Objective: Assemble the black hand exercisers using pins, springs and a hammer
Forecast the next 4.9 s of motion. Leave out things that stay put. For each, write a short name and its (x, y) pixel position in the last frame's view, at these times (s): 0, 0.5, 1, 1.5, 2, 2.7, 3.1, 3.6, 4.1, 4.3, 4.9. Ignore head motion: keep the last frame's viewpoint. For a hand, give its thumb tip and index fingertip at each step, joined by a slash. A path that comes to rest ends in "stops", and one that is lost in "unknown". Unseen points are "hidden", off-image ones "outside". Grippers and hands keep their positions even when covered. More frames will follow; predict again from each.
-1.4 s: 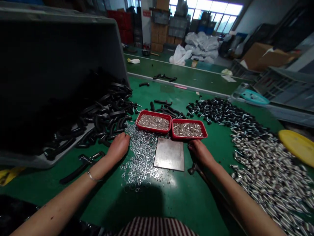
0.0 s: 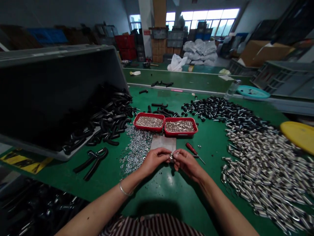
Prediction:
silver coil spring: (172, 157) (168, 154) (172, 144) (175, 145) (171, 146) (147, 136) (164, 154) (149, 153) (142, 138) (147, 139) (145, 139)
short black plastic handle: (112, 142) (112, 142) (134, 145) (160, 149) (167, 158) (148, 149) (161, 163) (148, 162) (147, 148) (151, 148) (149, 149)
left hand: (172, 156)/(172, 154) (162, 160)/(166, 158) (109, 139)/(105, 141) (164, 148)/(163, 142) (170, 160)/(172, 151) (151, 137)/(151, 142) (167, 158)/(167, 162) (153, 155)/(152, 159) (146, 139)/(148, 141) (150, 140)/(151, 143) (149, 140)/(150, 142)
right hand: (175, 155)/(175, 155) (168, 154)/(167, 152) (170, 144)/(172, 143) (172, 144)/(175, 143) (172, 145)/(171, 145) (198, 129)/(197, 128) (152, 140)/(149, 139) (146, 136)/(145, 138) (149, 143)/(151, 143) (153, 144)/(154, 144) (153, 146)/(154, 145)

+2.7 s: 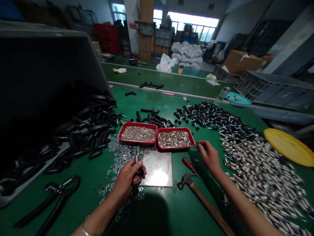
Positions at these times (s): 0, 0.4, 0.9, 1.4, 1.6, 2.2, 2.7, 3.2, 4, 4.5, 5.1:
silver coil spring: (136, 159) (161, 185) (142, 185) (131, 165) (138, 164) (135, 164) (142, 165) (153, 160) (146, 166) (155, 167) (151, 166)
short black plastic handle: (138, 178) (157, 198) (140, 199) (138, 178) (143, 177) (141, 178) (147, 185) (157, 180) (155, 189) (155, 183) (156, 181)
black-knobbed adjustment screw: hidden hidden hidden hidden hidden hidden hidden (194, 133) (165, 183) (163, 181) (162, 181)
left hand: (142, 162)/(141, 167) (164, 192)/(164, 195) (145, 191)/(144, 194) (135, 168)/(137, 167) (141, 168)/(142, 169) (139, 167)/(140, 168) (148, 170)/(151, 168) (158, 162)/(159, 167) (153, 171)/(156, 172) (160, 172)/(158, 175) (156, 172)/(157, 172)
right hand: (196, 144)/(194, 143) (143, 162)/(139, 160) (134, 154)/(133, 157) (140, 173)/(142, 170) (145, 172)/(146, 169) (145, 178)/(146, 173) (153, 187)/(148, 174) (190, 134)/(191, 133) (169, 189)/(166, 182) (161, 184)/(163, 190) (160, 185)/(160, 190)

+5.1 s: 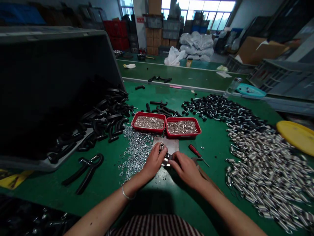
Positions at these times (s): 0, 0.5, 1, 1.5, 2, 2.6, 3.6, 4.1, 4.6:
wooden-handled claw hammer: (206, 177) (206, 177) (206, 177) (206, 177) (200, 173) (193, 158) (187, 147) stops
silver coil spring: (161, 147) (163, 153) (173, 147) (169, 149) (169, 149) (170, 149) (172, 155) (186, 152) (183, 148)
short black plastic handle: (165, 159) (166, 163) (164, 158) (163, 153) (163, 153) (164, 154) (165, 161) (177, 157) (174, 157)
hooked black plastic handle: (148, 108) (148, 108) (148, 108) (148, 108) (148, 108) (148, 108) (148, 108) (147, 104) (146, 100)
left hand: (166, 150)/(167, 151) (167, 153)/(168, 154) (170, 150)/(168, 148) (173, 127)/(173, 130) (174, 128)/(175, 130) (165, 146)/(165, 148) (168, 175)/(163, 149) (144, 108)/(149, 108) (146, 100)/(145, 98)
right hand: (169, 160)/(169, 166) (170, 160)/(167, 166) (172, 171)/(170, 168) unknown

